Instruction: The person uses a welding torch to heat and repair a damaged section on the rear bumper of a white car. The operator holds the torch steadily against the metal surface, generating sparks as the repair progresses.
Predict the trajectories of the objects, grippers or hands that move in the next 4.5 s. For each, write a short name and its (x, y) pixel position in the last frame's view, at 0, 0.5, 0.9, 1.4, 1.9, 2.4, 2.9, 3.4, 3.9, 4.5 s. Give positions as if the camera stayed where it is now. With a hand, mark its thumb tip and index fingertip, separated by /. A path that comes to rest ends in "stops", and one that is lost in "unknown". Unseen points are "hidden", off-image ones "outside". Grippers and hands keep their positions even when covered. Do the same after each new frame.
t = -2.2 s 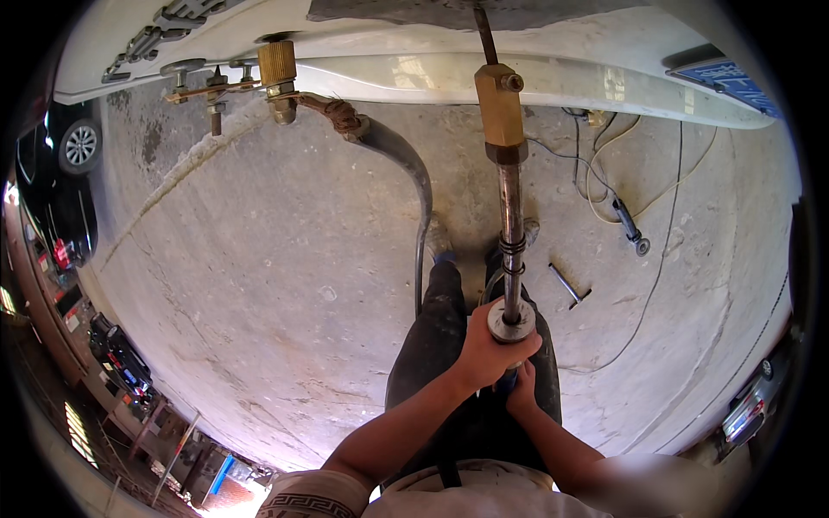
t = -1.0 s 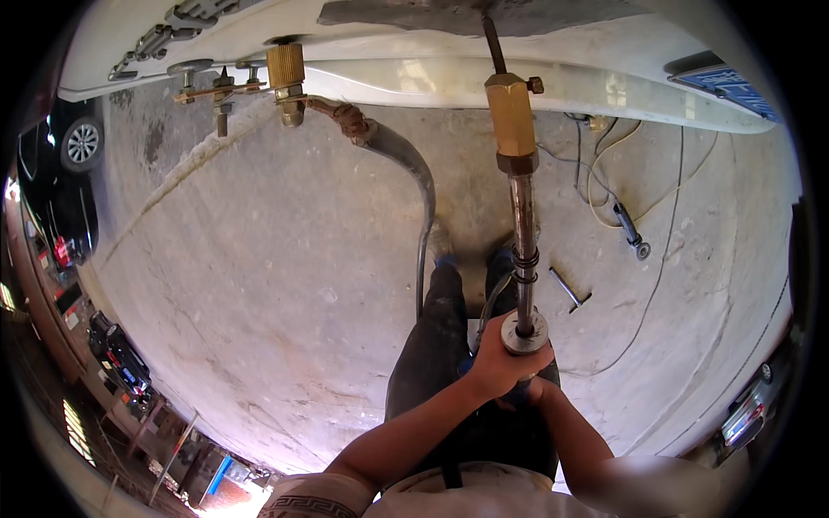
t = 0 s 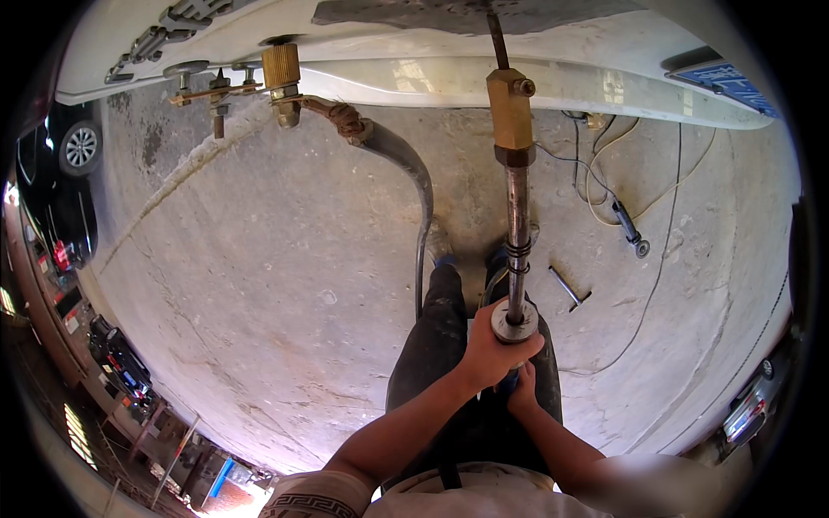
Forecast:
slide-hammer welding tool with brass head: (518, 208) (518, 210) (511, 213) (517, 216) (534, 217) (520, 211) (520, 211) (519, 208) (505, 218) (521, 211)
right hand: (520, 357)/(501, 351) (520, 357)/(502, 352) (518, 358)/(500, 355) (503, 366)/(494, 379) (522, 357)/(504, 350) (519, 356)/(502, 349) (521, 354)/(503, 356) (518, 358)/(505, 356) (518, 354)/(503, 357) (523, 353)/(505, 354)

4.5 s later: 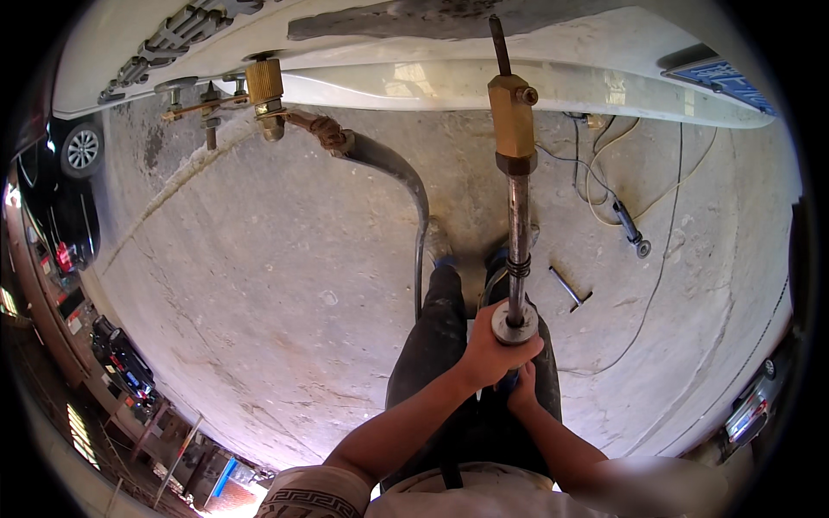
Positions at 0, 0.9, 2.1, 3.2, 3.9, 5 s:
slide-hammer welding tool with brass head: (518, 214) (505, 252) (516, 211) (510, 213) (534, 214) (518, 217)

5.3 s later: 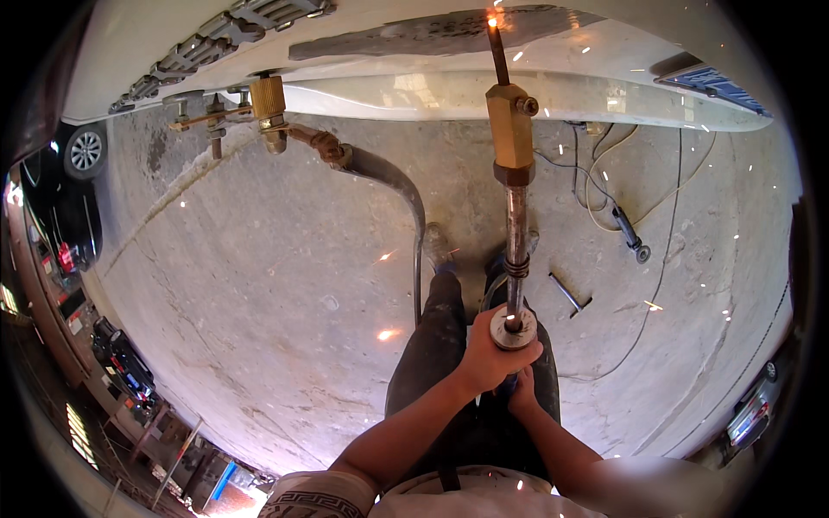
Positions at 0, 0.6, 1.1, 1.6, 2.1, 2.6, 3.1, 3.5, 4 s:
slide-hammer welding tool with brass head: (516, 223) (506, 216) (516, 230) (518, 218) (517, 217) (517, 243) (494, 215) (508, 209) (513, 214)
left hand: (540, 343)/(530, 333) (538, 344)/(529, 334) (540, 351)/(532, 339) (544, 345)/(535, 335) (549, 332)/(538, 320) (543, 351)/(535, 338) (545, 332)/(534, 320) stops

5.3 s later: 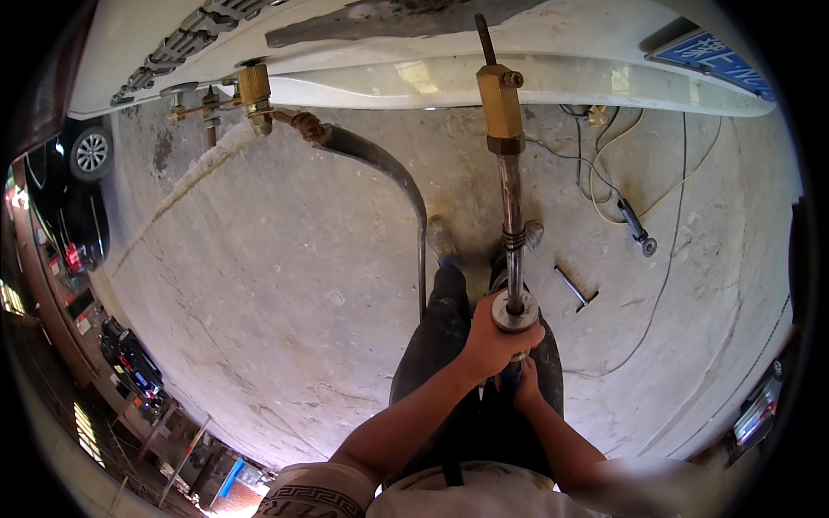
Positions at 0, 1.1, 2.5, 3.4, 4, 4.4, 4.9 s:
slide-hammer welding tool with brass head: (510, 197) (500, 193) (508, 204) (499, 198) (508, 203) (525, 211) (518, 200)
left hand: (542, 329)/(531, 323) (542, 306)/(534, 294) (535, 333)/(528, 323) (539, 309)/(526, 298) (543, 337)/(533, 327) stops
right hand: (517, 352)/(502, 354) (518, 349)/(503, 354) (521, 351)/(505, 350) (521, 348)/(503, 350) (503, 362)/(497, 374) (522, 352)/(505, 347) (521, 351)/(504, 346)

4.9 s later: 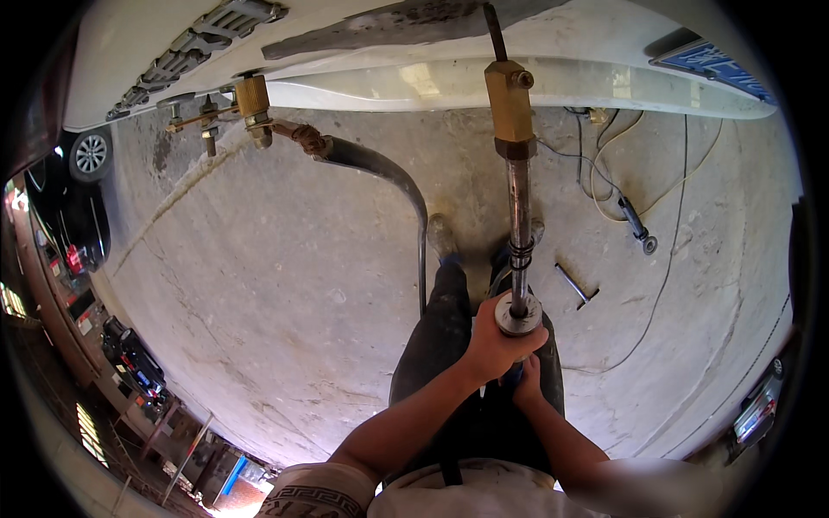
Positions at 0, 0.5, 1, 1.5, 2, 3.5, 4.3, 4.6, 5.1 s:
right hand: (522, 350)/(505, 345) (523, 347)/(505, 349) (523, 346)/(505, 349) (526, 349)/(510, 348) (525, 352)/(507, 348) (505, 354)/(493, 366) (522, 347)/(504, 342) stops

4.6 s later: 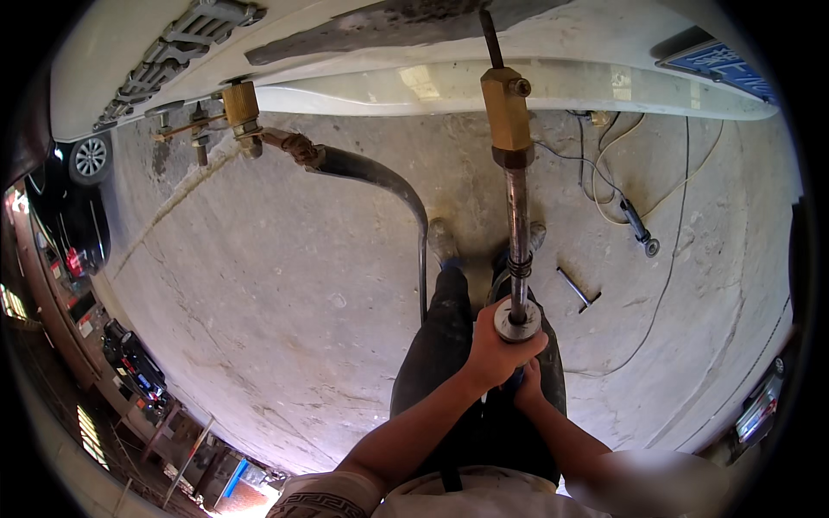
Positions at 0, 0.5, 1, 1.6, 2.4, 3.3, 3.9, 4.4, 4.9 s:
slide-hammer welding tool with brass head: (517, 210) (509, 211) (500, 214) (503, 229) (515, 220) (516, 213) (526, 215) (518, 217) (519, 221)

